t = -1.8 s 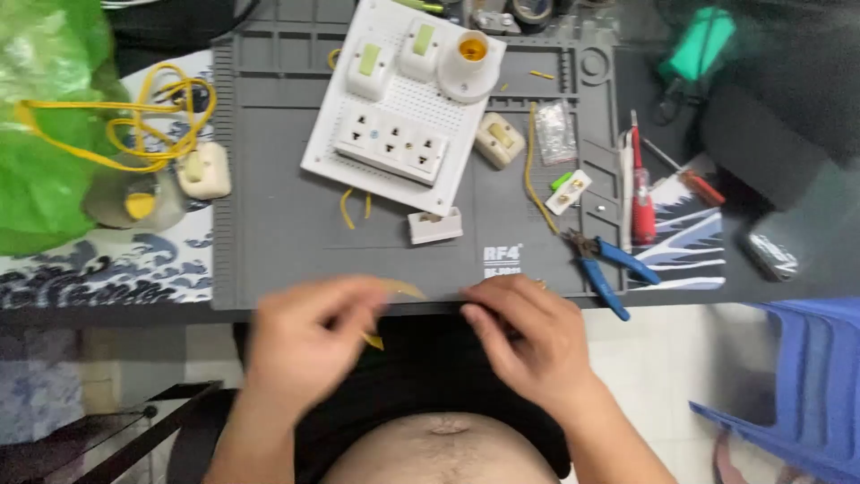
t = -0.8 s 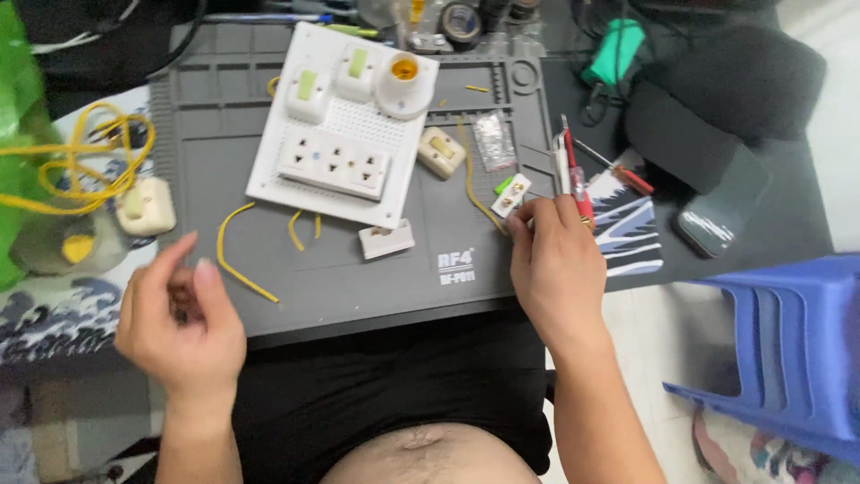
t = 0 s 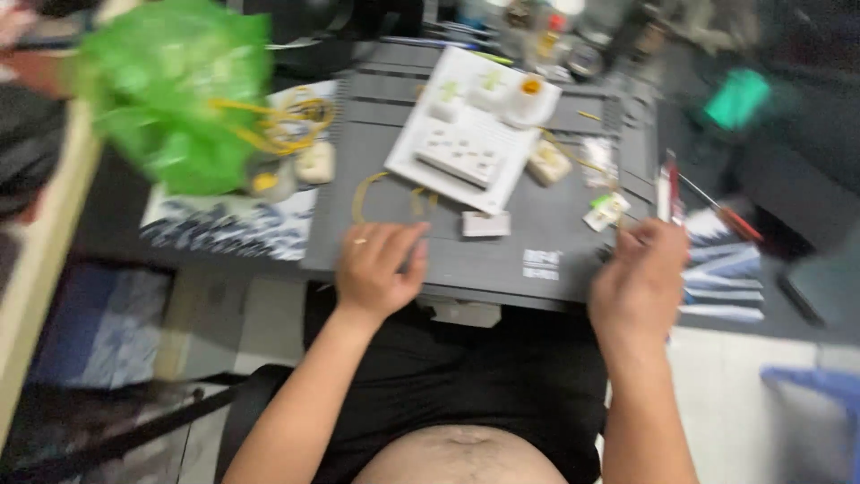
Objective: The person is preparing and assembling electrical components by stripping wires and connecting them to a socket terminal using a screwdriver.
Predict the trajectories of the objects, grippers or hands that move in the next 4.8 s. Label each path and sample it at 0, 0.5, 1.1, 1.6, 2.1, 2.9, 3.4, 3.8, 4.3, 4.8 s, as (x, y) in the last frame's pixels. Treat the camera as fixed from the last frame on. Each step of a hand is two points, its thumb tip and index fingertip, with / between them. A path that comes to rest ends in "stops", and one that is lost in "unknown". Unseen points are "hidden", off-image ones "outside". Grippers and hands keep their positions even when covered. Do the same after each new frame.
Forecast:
yellow wire piece: (586, 167) (429, 378) (463, 293) (450, 329) (452, 317) (470, 289) (459, 292) (451, 293) (443, 295) (457, 307)
blue-handled wire cutters: (655, 294) (655, 294) (655, 294) (655, 294) (622, 282) (521, 333) (855, 324) (826, 335) (671, 328) (492, 346)
left hand: (422, 244)/(426, 228) (469, 362)/(489, 313) (459, 288)/(450, 308) (449, 329)/(449, 351) (461, 320)/(467, 329) (490, 287)/(495, 297) (361, 294)/(364, 289) unknown
right hand: (634, 234)/(637, 232) (509, 350)/(510, 347) (470, 303)/(470, 294) (605, 298)/(673, 270) (631, 308)/(659, 278) (522, 330)/(509, 298) (848, 293)/outside (826, 319)/(844, 290) (683, 313)/(696, 283) (476, 345)/(467, 326)

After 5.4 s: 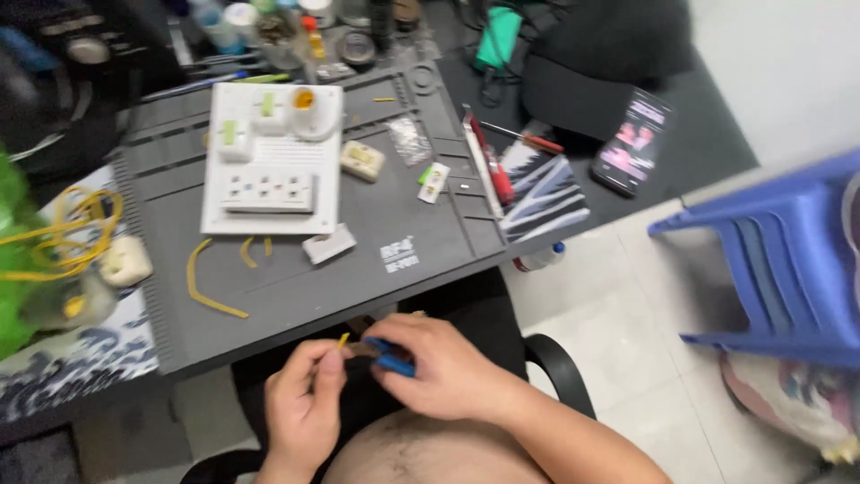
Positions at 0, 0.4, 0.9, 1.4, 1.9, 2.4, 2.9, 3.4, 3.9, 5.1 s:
left hand: (331, 355)/(346, 358) (342, 348)/(363, 356) (315, 347)/(346, 363) (326, 342)/(346, 351) (325, 344)/(338, 352) (333, 350)/(338, 365) (330, 347)/(335, 339) (334, 343)/(335, 340) (336, 343)/(342, 345) (324, 356)/(327, 356)
right hand: (380, 371)/(366, 348) (376, 362)/(359, 353) (368, 364)/(352, 358) (365, 364)/(350, 352) (363, 367)/(345, 348) (380, 362)/(361, 358) (379, 358)/(360, 349) (376, 356)/(357, 343) (397, 359)/(396, 363) (365, 375)/(350, 375)

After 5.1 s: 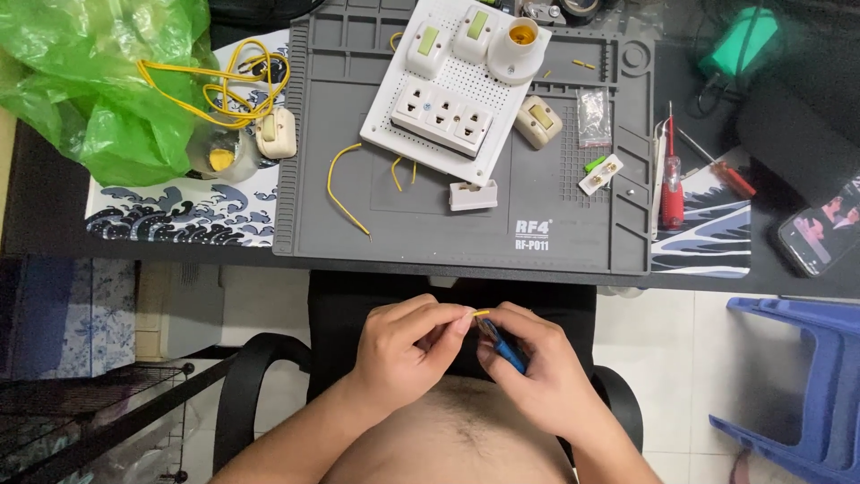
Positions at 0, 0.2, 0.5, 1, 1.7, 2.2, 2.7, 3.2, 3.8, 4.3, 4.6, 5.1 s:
left hand: (464, 315)/(464, 315) (464, 317)/(468, 312) (466, 316)/(468, 314) (467, 313)/(467, 317) (462, 308)/(462, 314) (457, 311)/(453, 323) (465, 316)/(465, 326) (469, 316)/(467, 323) (461, 311)/(453, 325) (470, 321)/(471, 347) (469, 318)/(474, 337) (466, 318)/(470, 322)
right hand: (484, 347)/(468, 340) (481, 348)/(466, 338) (480, 347)/(465, 334) (487, 341)/(472, 335) (476, 339)/(468, 325) (473, 342)/(465, 338) (485, 344)/(474, 333) (486, 342)/(477, 321) (486, 346)/(475, 327) (504, 362)/(486, 361) (499, 351)/(483, 341) (493, 346)/(485, 333)

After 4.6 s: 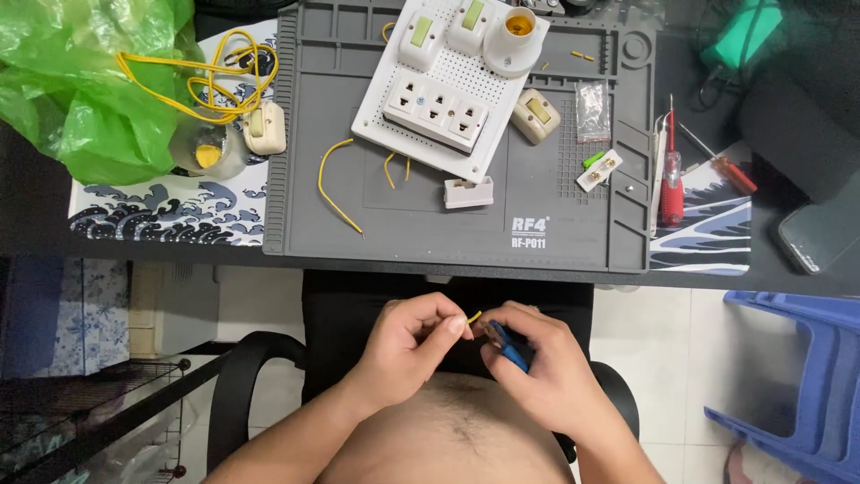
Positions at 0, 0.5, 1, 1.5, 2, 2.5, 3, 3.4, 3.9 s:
yellow wire piece: (470, 320) (469, 314) (472, 310) (479, 332) (456, 306) (485, 335) (482, 364) (496, 367) (480, 369)
blue-handled wire cutters: (505, 344) (501, 344) (500, 341) (511, 354) (713, 234) (698, 222) stops
left hand: (461, 318)/(467, 337) (458, 319)/(462, 322) (460, 313)/(459, 316) (467, 332)/(470, 349) (450, 311)/(458, 317) (480, 337)/(480, 343) (492, 366)/(490, 367) (475, 357)/(480, 365) (464, 370)/(453, 371)
right hand: (491, 352)/(475, 341) (486, 347)/(477, 333) (485, 346)/(477, 329) (489, 354)/(496, 372) (695, 214)/(711, 208) (501, 344)/(493, 324) (512, 355)/(512, 368) (501, 348)/(518, 384) (480, 346)/(509, 388)

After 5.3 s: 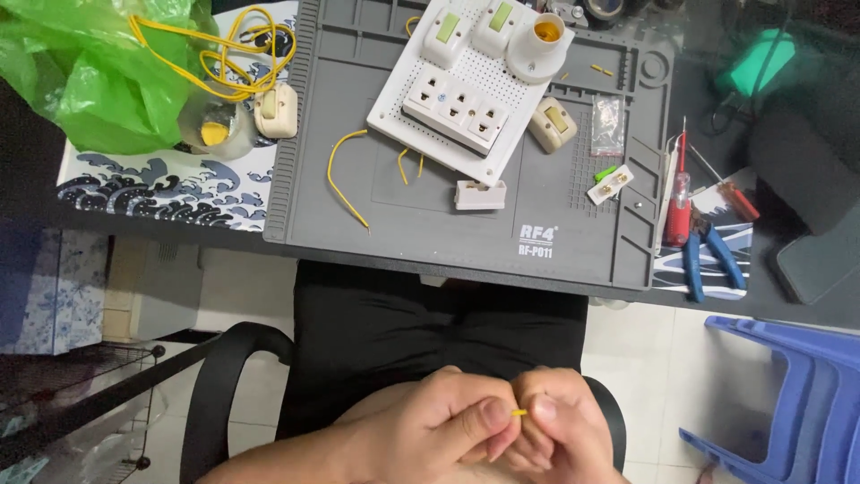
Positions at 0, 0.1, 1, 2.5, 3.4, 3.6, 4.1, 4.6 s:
yellow wire piece: (516, 413) (519, 415) (516, 416) (506, 393) (505, 410) (509, 411) (502, 399) (496, 387)
left hand: (507, 408)/(488, 453) (507, 410)/(485, 454) (502, 407)/(478, 448) (492, 392)/(482, 440) (498, 406)/(488, 452) (496, 407)/(479, 452) (487, 397)/(474, 440) (480, 382)/(468, 427)
right hand: (533, 398)/(549, 449) (541, 409)/(537, 448) (536, 408)/(553, 460) (530, 401)/(508, 409) (512, 394)/(532, 442) (521, 394)/(540, 438) (520, 380)/(532, 436) (514, 372)/(524, 426)

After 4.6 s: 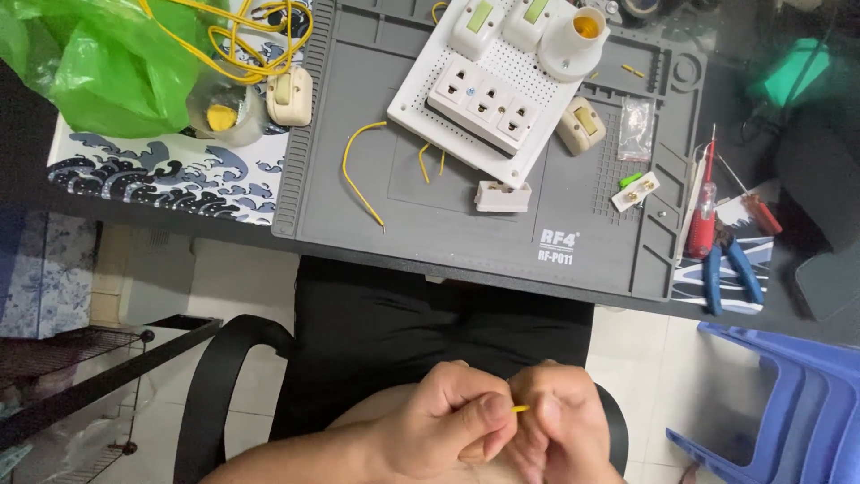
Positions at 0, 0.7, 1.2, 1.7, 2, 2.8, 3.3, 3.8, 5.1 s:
yellow wire piece: (517, 409) (508, 410) (511, 413) (528, 436) (404, 353) (375, 350) (377, 359) (519, 413) hidden
left hand: (502, 404)/(484, 448) (504, 401)/(493, 446) (505, 405)/(488, 441) (522, 443)/(517, 444) (502, 417)/(486, 413) (506, 404)/(493, 394) (492, 397)/(488, 413) (504, 412)/(505, 409) (524, 432)/(478, 463)
right hand: (542, 398)/(544, 450) (509, 423)/(502, 424) (518, 422)/(521, 405) (544, 439)/(533, 440) (517, 395)/(538, 433) (528, 404)/(532, 436) (526, 427)/(522, 421) (522, 420)/(522, 412) (540, 427)/outside

